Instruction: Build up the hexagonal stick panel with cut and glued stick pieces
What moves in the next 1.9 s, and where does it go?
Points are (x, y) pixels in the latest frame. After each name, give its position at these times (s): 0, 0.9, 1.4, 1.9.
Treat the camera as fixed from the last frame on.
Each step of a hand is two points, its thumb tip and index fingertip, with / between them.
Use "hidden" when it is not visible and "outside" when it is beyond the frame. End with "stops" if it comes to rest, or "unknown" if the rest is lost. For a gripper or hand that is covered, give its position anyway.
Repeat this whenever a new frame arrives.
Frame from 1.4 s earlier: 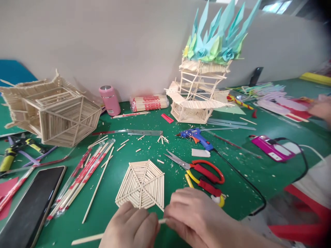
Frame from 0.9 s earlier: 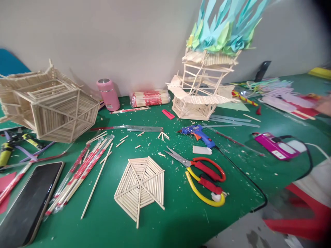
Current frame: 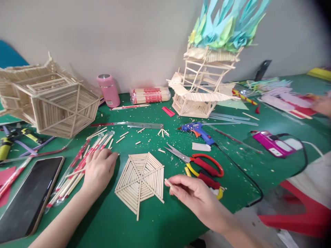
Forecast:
long wooden stick: (98, 169) (96, 186) stops
short wooden stick piece: (169, 183) (144, 205) (144, 203) (143, 201)
left hand: (115, 156)/(117, 155) (137, 214)/(141, 211) (140, 218)/(141, 211) (137, 216)/(141, 210)
right hand: (170, 185)/(167, 191) (150, 202)/(151, 207) (150, 198)/(153, 204) (150, 200)/(152, 204)

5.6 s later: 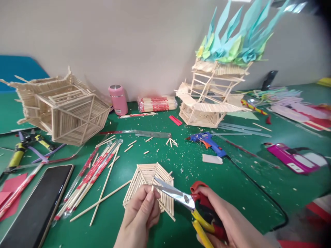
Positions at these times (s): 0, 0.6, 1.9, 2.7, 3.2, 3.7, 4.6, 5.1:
red and yellow scissors: (195, 208) (190, 200) (188, 209) (183, 213) (185, 218) (186, 223) (188, 219) (189, 223)
short wooden stick piece: (153, 189) (143, 192) (147, 190) (146, 196) (145, 197) (147, 198) (151, 198) (151, 200)
left hand: (152, 189)/(159, 200) (141, 184)/(145, 189) (144, 192)/(149, 192) (148, 197)/(153, 195) (149, 201)/(159, 202) (157, 209)/(169, 209) (152, 200)/(160, 201) (153, 202)/(160, 209)
right hand: (203, 222)/(194, 188) (187, 214)/(181, 186) (195, 224)/(188, 198) (189, 229)/(180, 200) unknown

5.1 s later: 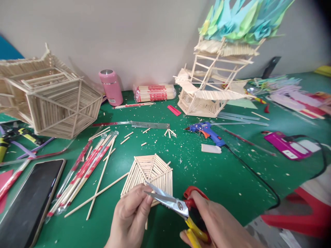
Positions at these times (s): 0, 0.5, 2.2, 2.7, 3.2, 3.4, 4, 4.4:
red and yellow scissors: (189, 213) (190, 217) hidden (186, 199) (182, 202) (182, 203) (184, 208) (185, 211)
short wooden stick piece: (151, 194) (152, 195) (145, 192) (145, 183) (145, 186) (145, 187) (146, 191) (145, 193)
left hand: (152, 195)/(160, 202) (155, 199)/(163, 205) (150, 196)/(155, 206) (143, 184)/(150, 186) (145, 189)/(149, 186) (146, 190)/(151, 189) (146, 194)/(153, 196) (145, 196)/(152, 200)

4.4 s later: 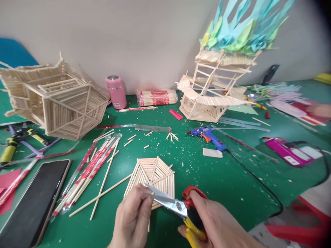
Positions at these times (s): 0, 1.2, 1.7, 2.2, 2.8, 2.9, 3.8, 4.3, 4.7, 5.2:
red and yellow scissors: (187, 214) (190, 208) (189, 214) (190, 219) (210, 176) (210, 173) (211, 176) stops
short wooden stick piece: (148, 194) (153, 190) (151, 194) (151, 197) hidden hidden (161, 214) (158, 211) stops
left hand: (149, 196)/(156, 201) (151, 192)/(159, 194) (150, 196)/(158, 200) (152, 198)/(159, 209) (153, 195)/(160, 187) (153, 194)/(161, 187) (143, 211)/(152, 206) (149, 219)/(154, 215) (149, 219)/(153, 213) (151, 222)/(153, 218)
right hand: (186, 224)/(186, 208) (191, 222)/(193, 209) (192, 232)/(192, 217) (192, 238)/(191, 221) (210, 177)/(211, 168) (211, 177)/(213, 166) (168, 211)/(166, 213) (165, 206)/(163, 212) (164, 208)/(164, 214) (164, 207)/(166, 215)

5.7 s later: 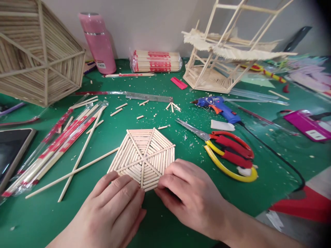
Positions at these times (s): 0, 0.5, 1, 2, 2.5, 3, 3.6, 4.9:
red and yellow scissors: (222, 149) (222, 149) (222, 149) (222, 149) (222, 149) (222, 149) (222, 149) (219, 144)
short wooden stick piece: (152, 187) (154, 187) (152, 188) (156, 186) (158, 185) (159, 186) (155, 187) (164, 173)
left hand: (138, 203)/(145, 194) (140, 200)/(148, 192) (140, 200)/(148, 193) (149, 194)/(150, 198) (148, 197)/(150, 196) (146, 193)/(148, 199) (142, 191)/(150, 195) (164, 160)/(173, 166)
right hand: (160, 185)/(163, 193) (166, 185)/(165, 189) (162, 184)/(165, 191) (161, 184)/(165, 190) (171, 187)/(168, 181) (170, 187)/(167, 186) (165, 188)/(162, 189) (235, 151)/(230, 146)

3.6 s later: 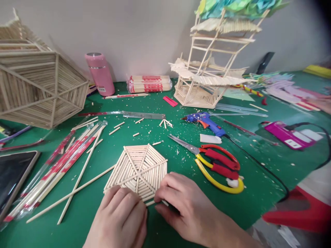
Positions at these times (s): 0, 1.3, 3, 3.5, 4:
red and yellow scissors: (211, 162) (207, 158) (203, 157) (193, 173) (181, 191)
short wooden stick piece: (151, 203) (154, 190) hidden (135, 163) (128, 174)
left hand: (138, 208)/(145, 212) (152, 178)/(162, 183) unknown
right hand: (160, 204)/(157, 206) (217, 166)/(214, 161) (210, 164)/(202, 144) unknown

